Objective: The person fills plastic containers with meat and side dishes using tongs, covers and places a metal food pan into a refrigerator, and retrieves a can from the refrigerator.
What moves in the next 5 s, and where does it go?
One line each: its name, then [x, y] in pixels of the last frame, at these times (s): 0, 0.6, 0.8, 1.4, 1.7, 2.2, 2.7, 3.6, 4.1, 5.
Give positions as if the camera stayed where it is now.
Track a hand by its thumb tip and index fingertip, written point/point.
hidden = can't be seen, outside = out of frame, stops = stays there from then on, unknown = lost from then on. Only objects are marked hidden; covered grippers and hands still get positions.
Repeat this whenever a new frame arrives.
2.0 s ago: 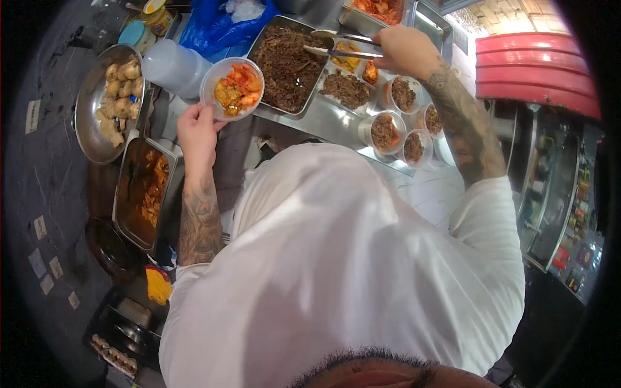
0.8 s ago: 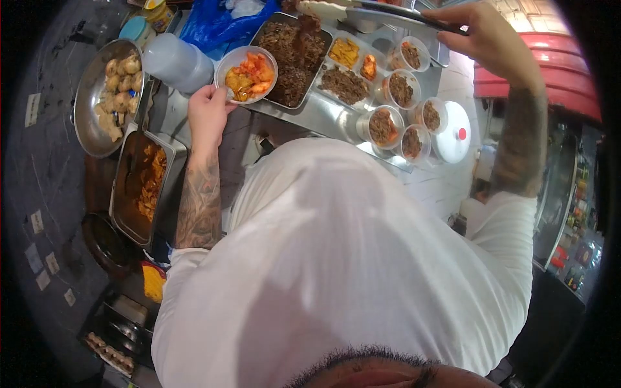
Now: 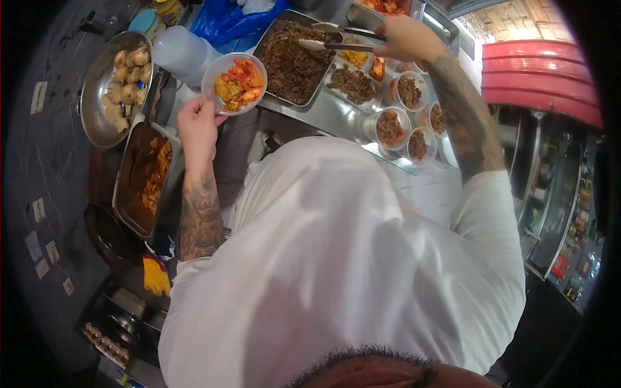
metal tongs with white tips: [347, 40] [334, 41] [347, 35] [451, 19] [377, 36] [385, 52] [374, 52] [339, 72] [342, 59] [371, 41]
round clear plastic food container: [235, 83] [231, 86] [233, 85] [259, 68] [277, 60] [267, 64] [265, 65] [230, 66] [222, 78] [237, 75]
left hand: [213, 97]/[220, 96] [210, 103]/[216, 99] [211, 101]/[218, 97] [236, 80]/[242, 82] [252, 70]/[256, 74] [247, 75]/[252, 80] [243, 76]/[247, 82] [208, 83]/[216, 84] [201, 97]/[208, 98] [216, 89]/[224, 92]
right hand: [381, 50]/[382, 38] [370, 49]/[369, 41] [389, 42]/[379, 29] [483, 46]/[467, 18] [459, 65]/[439, 31] [441, 73]/[431, 50] [430, 75]/[415, 49] [377, 80]/[376, 70] [378, 67]/[374, 53] [425, 59]/[408, 37]

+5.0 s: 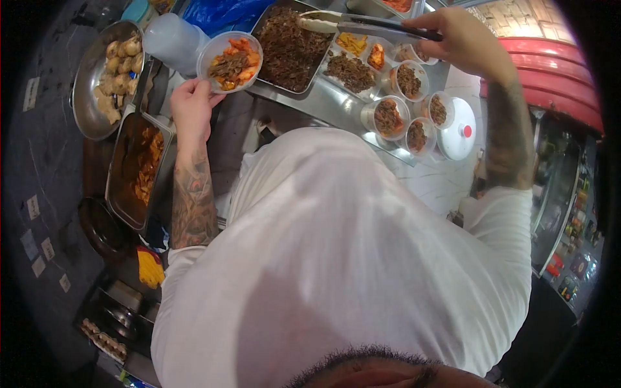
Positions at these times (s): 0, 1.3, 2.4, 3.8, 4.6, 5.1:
metal tongs with white tips: [371, 26] [347, 71] [339, 57] [364, 51] [422, 56] [510, 166]
round clear plastic food container: [230, 62] [276, 60] [215, 71] [276, 55] [284, 53] [416, 33]
left hand: [208, 77]/[216, 80] [251, 72]/[255, 77] [193, 93]/[201, 92] [250, 67]/[253, 74] [258, 64]/[264, 69] [396, 22]/[392, 29]
right hand: [428, 46]/[410, 24] [413, 79]/[394, 55] [376, 61]/[374, 51] [431, 79]/[419, 51] [482, 114]/[470, 79] [504, 207]/[510, 191]

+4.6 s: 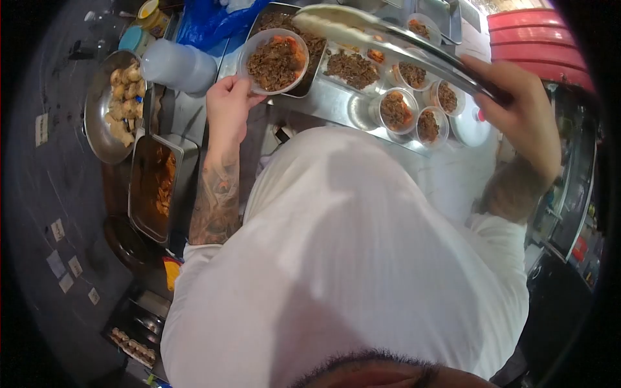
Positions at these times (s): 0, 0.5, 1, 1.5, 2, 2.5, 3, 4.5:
metal tongs with white tips: [408, 45] [519, 149] [498, 206] [485, 122] [471, 90] [300, 71] [287, 70] [268, 66]
round clear plastic food container: [274, 62] [404, 19] [459, 57] [453, 58] stops
left hand: [249, 78]/[257, 81] [379, 11]/[377, 19] [456, 43]/[447, 40] [460, 45]/[451, 37] [323, 103]/[313, 109] [268, 120]/[263, 122] [277, 102]/[279, 105] [271, 120]/[263, 112]
right hand: [483, 100]/[464, 62] [522, 196]/[528, 178] [498, 243]/[502, 231] [503, 163]/[507, 152] [488, 124]/[491, 113] [347, 105]/[340, 77] [285, 74]/[280, 69] [387, 116]/[371, 104]

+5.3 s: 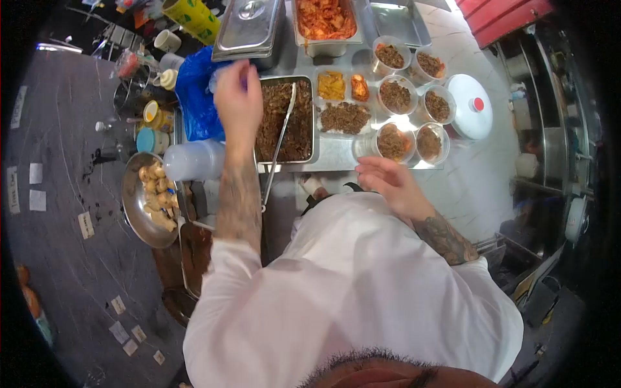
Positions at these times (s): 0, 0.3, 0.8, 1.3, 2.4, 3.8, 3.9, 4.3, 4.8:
steel pan lid: [249, 21] [253, 11] [299, 7] [323, 5] [314, 6] [314, 6] [314, 6] [314, 6] [320, 4]
steel food pan of kimchi: [325, 21] [325, 21] [325, 21] [325, 21] [325, 21] [325, 21] [325, 21] [325, 21] [328, 2]
glass refrigerator door: hidden hidden hidden hidden [544, 21] outside outside outside outside
left hand: [254, 71]/[249, 65] [257, 4]/[253, 6] [313, 0]/outside outside [543, 103]/[543, 85] [332, 32]/[331, 46] [318, 35]/[311, 45] [312, 47]/[310, 56] [318, 39]/[320, 51]
right hand: [370, 179]/[363, 162] [422, 204]/[422, 182] [473, 194]/[473, 182] [486, 195]/[486, 184] [552, 134]/[550, 125] outside outside outside outside

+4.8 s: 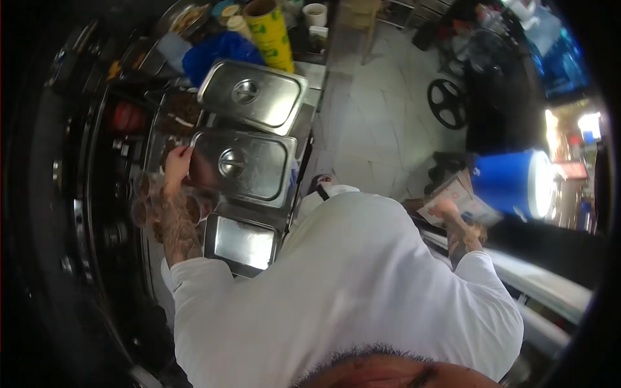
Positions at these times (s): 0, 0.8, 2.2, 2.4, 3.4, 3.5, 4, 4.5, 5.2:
steel pan lid: [241, 166] [263, 138] [448, 341] [451, 345] [469, 356] [469, 356] hidden hidden hidden
steel food pan of kimchi: [243, 175] [238, 168] [435, 325] [437, 329] [461, 333] stops
glass refrigerator door: [529, 286] outside outside outside [328, 376] [320, 371] [320, 371] [393, 347] [374, 372]
left hand: [192, 148]/[191, 148] [142, 145]/[148, 149] [432, 328]/[429, 327] [431, 333]/[428, 330] [456, 341]/[451, 338] [443, 333]/[438, 331] [400, 156]/[397, 149] [391, 136]/[386, 134] [449, 147]/[450, 147]
right hand: [431, 206]/[436, 207] [324, 152]/[313, 162] [458, 346]/[455, 346] [459, 347]/[459, 347] [370, 329]/[371, 327] [324, 307]/[322, 306] [337, 305]/[330, 304] [425, 259]/[410, 263] [413, 263]/[401, 267]

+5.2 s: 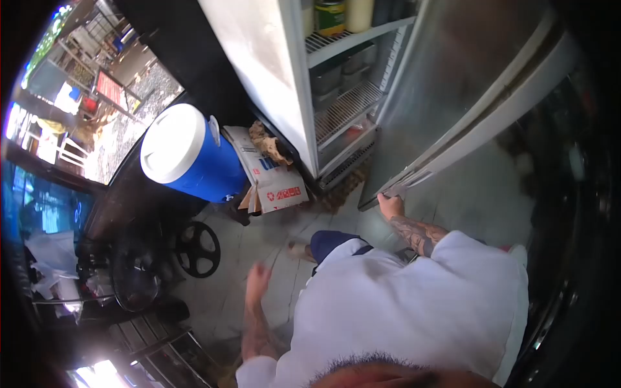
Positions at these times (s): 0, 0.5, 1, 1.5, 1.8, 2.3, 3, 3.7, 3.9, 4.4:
glass refrigerator door: [461, 102] [482, 104] [490, 98] [475, 90] [405, 95] hidden hidden hidden hidden hidden
open can of kernel corn: [330, 16] [329, 8] [329, 12] [324, 79] [220, 187] [193, 348] outside outside outside [141, 383]
left hand: [275, 274]/[270, 270] [355, 17]/[320, 9] [350, 15]/[314, 14] [350, 91]/[303, 42] [233, 199]/[193, 166] [192, 341]/[182, 350] outside outside [139, 386]/outside [140, 380]/[140, 386]
right hand: [381, 193]/[389, 194] [411, 201]/[415, 202] [407, 205]/[413, 211] [380, 195]/[390, 199] [346, 204]/[351, 194] [246, 248]/[252, 241] [141, 347]/[141, 349] [131, 326]/[131, 327] stops

